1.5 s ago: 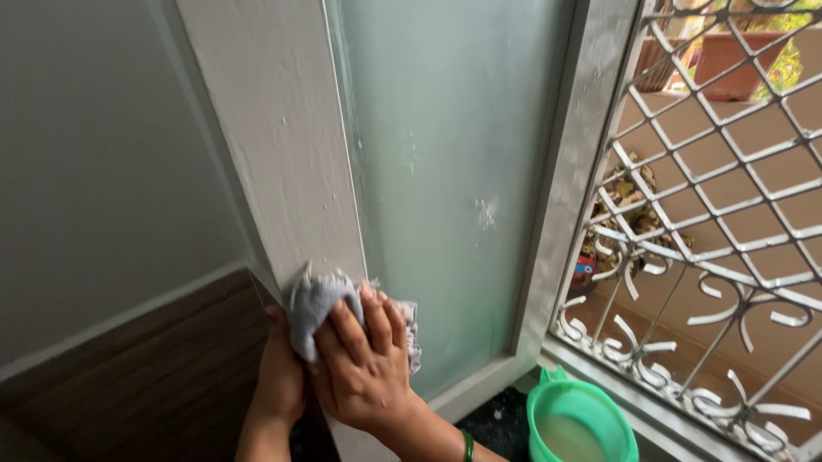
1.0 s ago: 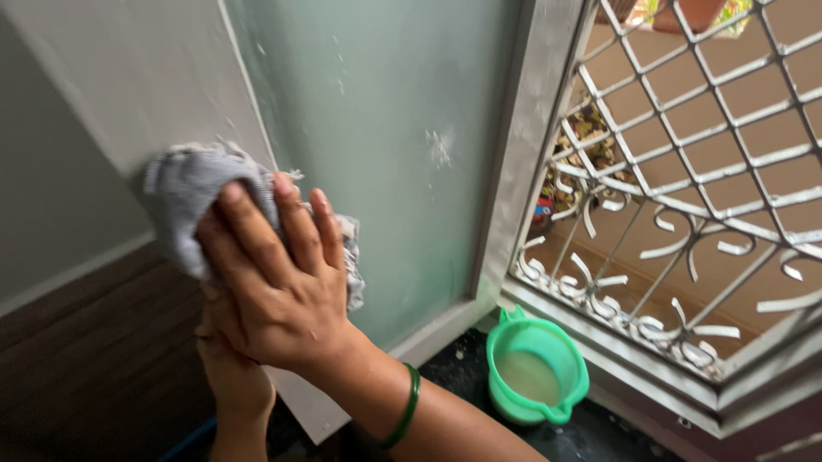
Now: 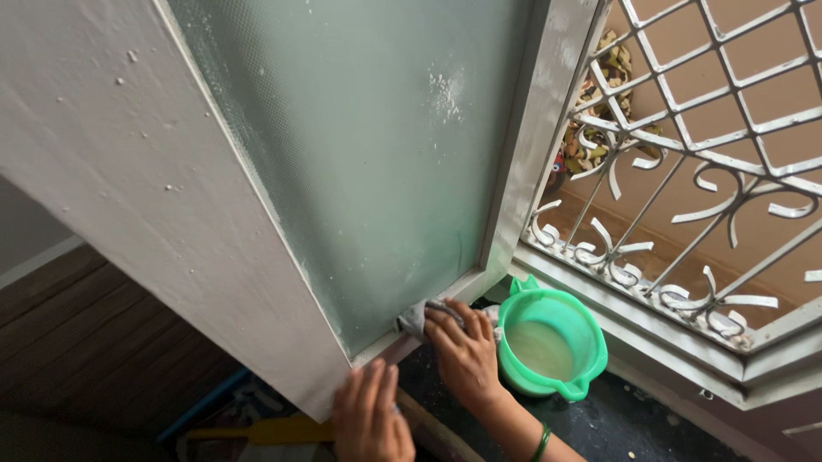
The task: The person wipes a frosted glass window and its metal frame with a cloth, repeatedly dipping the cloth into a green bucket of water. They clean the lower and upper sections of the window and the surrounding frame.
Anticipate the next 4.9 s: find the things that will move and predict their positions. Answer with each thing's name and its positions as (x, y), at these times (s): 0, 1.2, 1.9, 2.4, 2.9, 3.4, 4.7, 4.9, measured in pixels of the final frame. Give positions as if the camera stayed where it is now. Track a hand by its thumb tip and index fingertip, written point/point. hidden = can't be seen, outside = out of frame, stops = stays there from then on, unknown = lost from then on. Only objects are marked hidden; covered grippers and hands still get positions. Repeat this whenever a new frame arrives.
grey striped cleaning cloth: (434, 318) (399, 306) (359, 282) (427, 208) (447, 181) (343, 96) outside outside
left hand: (389, 407)/(386, 373) (398, 351)/(392, 362) (273, 338)/(245, 310) (273, 326)/(260, 307) (255, 321)/(250, 315) (264, 326)/(241, 297) (473, 46)/outside (473, 73)/outside
right hand: (435, 344)/(422, 322) (388, 338)/(398, 305) (337, 315)/(346, 275) (393, 231)/(435, 179) (421, 207)/(459, 150) (311, 158)/(349, 63) outside outside

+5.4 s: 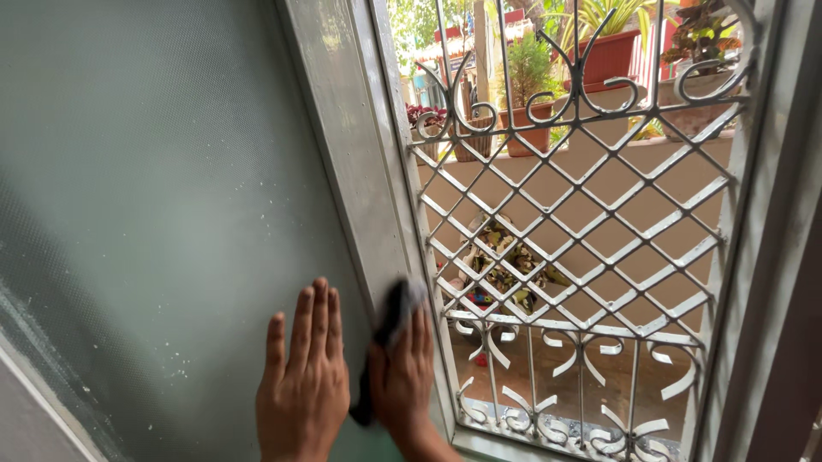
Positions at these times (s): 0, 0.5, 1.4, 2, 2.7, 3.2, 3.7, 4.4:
grey striped cleaning cloth: (390, 327) (399, 302) (385, 303) (204, 447) (71, 401) outside outside hidden
left hand: (340, 345)/(329, 292) (358, 321)/(345, 268) (357, 348)/(348, 294) unknown
right hand: (379, 349)/(411, 313) (390, 309)/(413, 286) (363, 349)/(382, 303) outside outside outside outside unknown

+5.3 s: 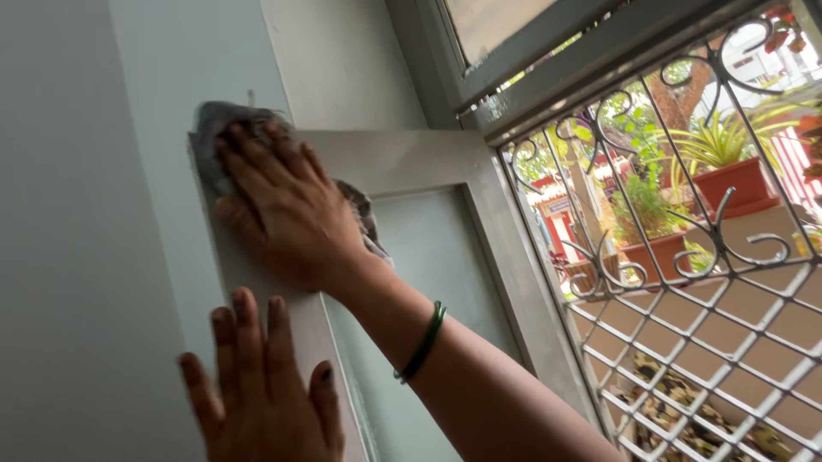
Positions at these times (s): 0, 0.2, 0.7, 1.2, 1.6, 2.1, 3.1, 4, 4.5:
grey striped cleaning cloth: (263, 167) (294, 251) (426, 237) (456, 456) (451, 225) (530, 391) (502, 260) (566, 424) outside
left hand: (320, 361)/(268, 306) (315, 375)/(268, 320) (310, 392)/(270, 333) (384, 380)/(358, 327) (460, 345)/(451, 295) (477, 337)/(462, 288) (486, 340)/(474, 297) (530, 393)/(512, 353) (529, 394)/(513, 356)
right hand: (229, 203)/(235, 147) (286, 302)/(272, 237) (406, 269)/(414, 226) outside (447, 257)/(447, 213) (519, 419)/(522, 380) (488, 291)/(505, 255) (563, 433)/(569, 400) outside

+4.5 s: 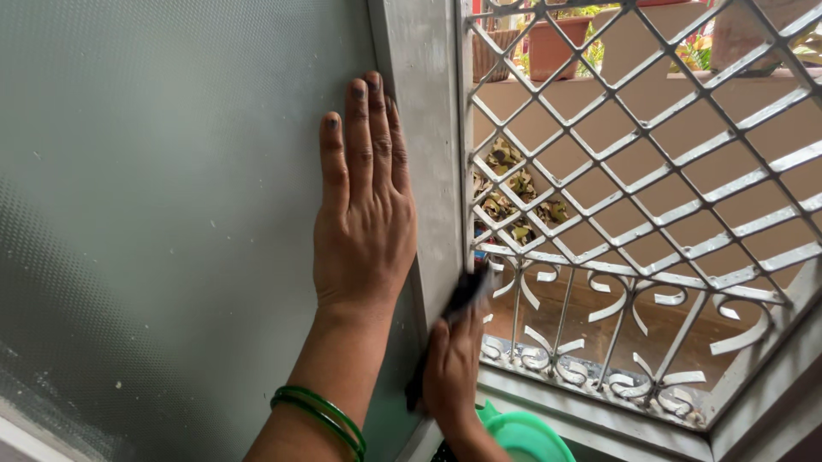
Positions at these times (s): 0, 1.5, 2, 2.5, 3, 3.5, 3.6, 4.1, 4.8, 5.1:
grey striped cleaning cloth: (456, 314) (418, 80) (445, 367) (432, 160) (474, 112) (481, 171) (477, 162) outside (541, 89) (521, 23)
left hand: (397, 167)/(382, 93) (375, 214)/(370, 147) (412, 349)/(401, 305) (431, 239)/(432, 186) (461, 13)/outside (441, 95)/(405, 109) (443, 101)/(410, 122) (454, 107)/(417, 119) (462, 76)/(434, 48) (462, 90)/(423, 93)
right hand: (443, 325)/(465, 297) (388, 150)/(419, 84) (400, 391)/(444, 357) (401, 239)/(414, 198) (473, 95)/(505, 34) (458, 204)/(456, 166) (470, 209)/(456, 178) (456, 44)/outside (524, 94)/(530, 22) (495, 49)/outside

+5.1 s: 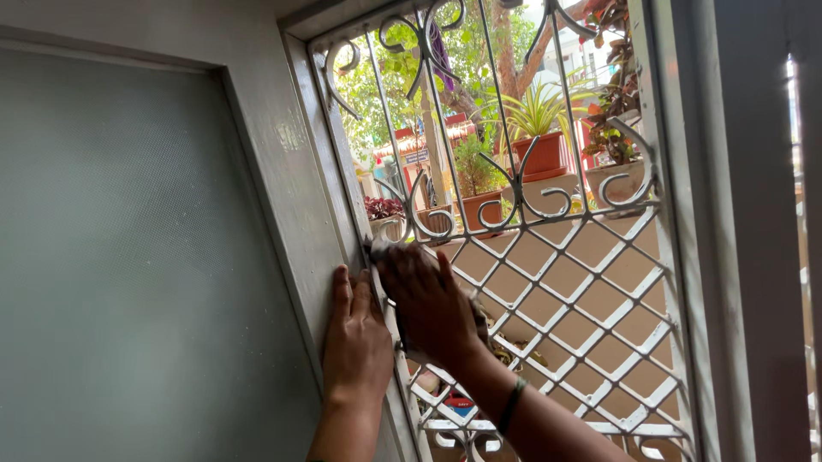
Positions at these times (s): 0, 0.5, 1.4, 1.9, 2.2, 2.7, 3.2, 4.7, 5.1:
grey striped cleaning cloth: (414, 285) (460, 360) (468, 340) (469, 328) (458, 325) (466, 339) (476, 382) (512, 388) (547, 385)
left hand: (385, 330)/(359, 334) (392, 320)/(373, 306) (419, 340)/(407, 301) (410, 337)/(407, 302) (414, 340)/(406, 301) (410, 342)/(405, 304) (405, 342)/(402, 308) (457, 378)/(429, 322) (455, 378)/(438, 325)
right hand: (401, 301)/(382, 255) (460, 372)/(454, 360) (447, 310)/(453, 305) (449, 349)/(444, 307) (441, 333)/(443, 296) (455, 330)/(443, 296) (476, 348)/(477, 338) (514, 406)/(500, 384) (520, 388)/(526, 357)

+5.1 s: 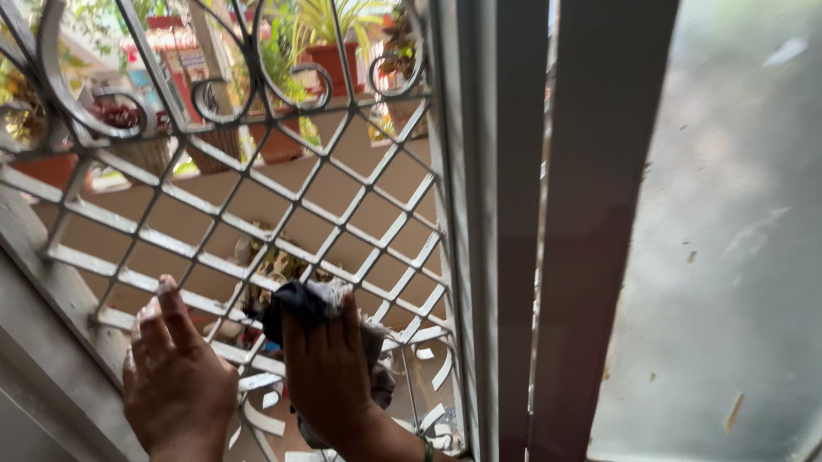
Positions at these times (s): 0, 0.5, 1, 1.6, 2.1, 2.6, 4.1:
grey striped cleaning cloth: (319, 331) (331, 333) (333, 375) (345, 328) (346, 328) (378, 360) (367, 359)
left hand: (199, 346)/(158, 281) (189, 351)/(170, 299) (177, 362)/(167, 310) (304, 328)/(267, 277) (312, 335)/(263, 280) (301, 346)/(251, 295) (292, 354)/(252, 297)
right hand: (285, 344)/(291, 304) (329, 347)/(315, 321) (338, 357)/(331, 353) (328, 276)/(336, 278) (352, 329)/(340, 301) (376, 319)/(365, 281) (372, 325)/(374, 294)

